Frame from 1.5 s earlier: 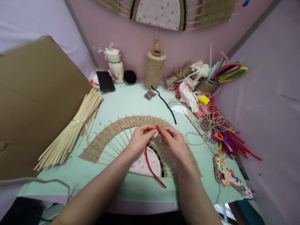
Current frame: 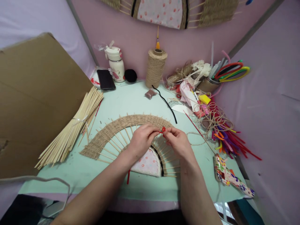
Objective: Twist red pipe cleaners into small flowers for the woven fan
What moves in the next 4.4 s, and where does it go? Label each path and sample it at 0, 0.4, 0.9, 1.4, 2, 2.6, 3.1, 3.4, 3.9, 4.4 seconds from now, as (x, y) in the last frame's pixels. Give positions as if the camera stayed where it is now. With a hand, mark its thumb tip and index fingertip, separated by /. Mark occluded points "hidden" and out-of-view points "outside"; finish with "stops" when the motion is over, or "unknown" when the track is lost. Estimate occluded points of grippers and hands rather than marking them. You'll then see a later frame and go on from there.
red pipe cleaner: (162, 131) (162, 130) (161, 130) (145, 153) (152, 150) (152, 152) (150, 152) (149, 152) (146, 150) (149, 149)
left hand: (159, 132)/(161, 132) (157, 131)/(159, 132) (157, 130)/(157, 132) (160, 128)/(157, 133) (159, 131)/(158, 131) (159, 128)/(157, 130) (157, 126)/(155, 128) (158, 127)/(156, 130) (154, 124)/(151, 127) (155, 128)/(158, 129)
right hand: (163, 132)/(163, 135) (161, 132)/(161, 134) (160, 132)/(161, 134) (161, 133)/(161, 135) (161, 133)/(162, 135) (160, 133)/(160, 135) (156, 133)/(156, 132) (158, 133)/(155, 134) (164, 128)/(161, 124) (167, 126)/(163, 123)

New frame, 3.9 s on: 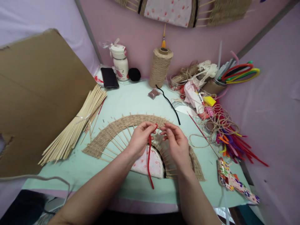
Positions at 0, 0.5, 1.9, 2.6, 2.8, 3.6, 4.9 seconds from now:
red pipe cleaner: (150, 151) (152, 150) (153, 128) (154, 121) (153, 124) (164, 128) (159, 156)
left hand: (158, 125)/(155, 127) (159, 129)/(162, 130) (169, 139)/(168, 139) (165, 136)/(163, 139) (166, 136)/(164, 138) (161, 132)/(166, 128) (166, 135)/(164, 137)
right hand: (168, 129)/(165, 125) (171, 127)/(166, 124) (171, 130)/(168, 133) (169, 132)/(168, 136) (171, 130)/(167, 134) (169, 130)/(167, 133) (167, 133)/(169, 138)

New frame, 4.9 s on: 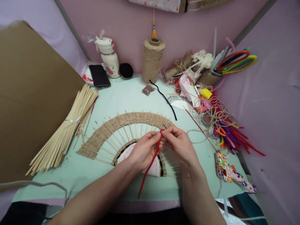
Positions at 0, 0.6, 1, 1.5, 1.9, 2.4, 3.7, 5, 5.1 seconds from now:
red pipe cleaner: (155, 156) (155, 154) (154, 152) (151, 154) (150, 155) (148, 153) (151, 148) stops
left hand: (161, 134)/(159, 135) (159, 133)/(159, 132) (161, 132)/(160, 133) (165, 136)/(164, 138) (163, 137)/(162, 140) (160, 132)/(159, 135) (160, 130)/(158, 131) (161, 134)/(155, 130) (161, 134)/(155, 130)
right hand: (162, 131)/(165, 136) (163, 129)/(164, 134) (162, 129)/(163, 134) (164, 134)/(162, 133) (163, 136)/(162, 135) (164, 131)/(160, 128) (160, 130)/(159, 131) (164, 127)/(163, 131) (163, 128)/(162, 130)

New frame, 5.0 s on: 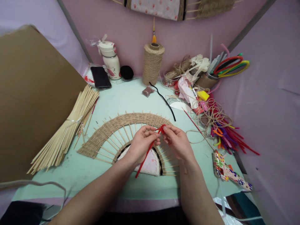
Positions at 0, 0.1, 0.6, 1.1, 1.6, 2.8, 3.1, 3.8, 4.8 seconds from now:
red pipe cleaner: (151, 146) (151, 146) (146, 153) (146, 153) (149, 150) (160, 131) (159, 130) (152, 146) (158, 133)
left hand: (161, 134)/(155, 129) (161, 134)/(155, 130) (162, 132)/(157, 132) (161, 132)/(159, 133) (163, 138)/(161, 139) (160, 131)/(159, 132) (159, 132)/(160, 133) (160, 131)/(160, 134) (156, 128)/(148, 127)
right hand: (163, 126)/(162, 131) (163, 127)/(162, 130) (162, 128)/(160, 130) (161, 129)/(160, 131) (163, 135)/(163, 135) (164, 127)/(160, 133) (160, 130)/(161, 133) (162, 129)/(159, 128) (159, 130)/(162, 138)

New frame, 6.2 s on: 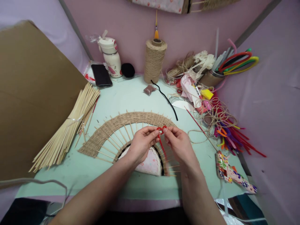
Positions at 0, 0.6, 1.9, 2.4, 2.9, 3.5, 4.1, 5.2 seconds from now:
red pipe cleaner: (160, 141) (164, 141) (158, 143) (160, 143) (161, 135) (160, 135) (157, 136) (160, 135)
left hand: (162, 131)/(159, 131) (161, 131)/(159, 131) (157, 128)/(157, 128) (160, 130)/(157, 132) (158, 129)/(156, 132) (156, 126)/(152, 139) (156, 132)/(151, 142) (157, 136)/(156, 140)
right hand: (164, 128)/(164, 135) (162, 129)/(162, 134) (159, 131)/(160, 135) (159, 133)/(161, 137) (158, 133)/(160, 137) (158, 135)/(161, 140) (156, 138)/(156, 141) (158, 136)/(162, 141)

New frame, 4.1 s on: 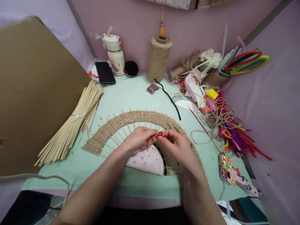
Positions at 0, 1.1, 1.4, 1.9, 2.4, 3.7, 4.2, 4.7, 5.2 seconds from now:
red pipe cleaner: (160, 135) (163, 134) (164, 134) (163, 132) (163, 132) (163, 137) (163, 138) (165, 138) (165, 141)
left hand: (159, 130)/(154, 140) (160, 134)/(159, 139) (161, 135)/(161, 138) (162, 130)/(158, 131) (161, 131)/(160, 131) (161, 127)/(159, 130) (159, 129)/(159, 132) stops
right hand: (159, 137)/(158, 139) (161, 135)/(164, 140) (161, 135)/(165, 140) (161, 131)/(164, 136) (161, 133)/(163, 137) (163, 130)/(161, 135) (160, 131)/(163, 136) (163, 130)/(163, 131) (163, 130)/(163, 132)

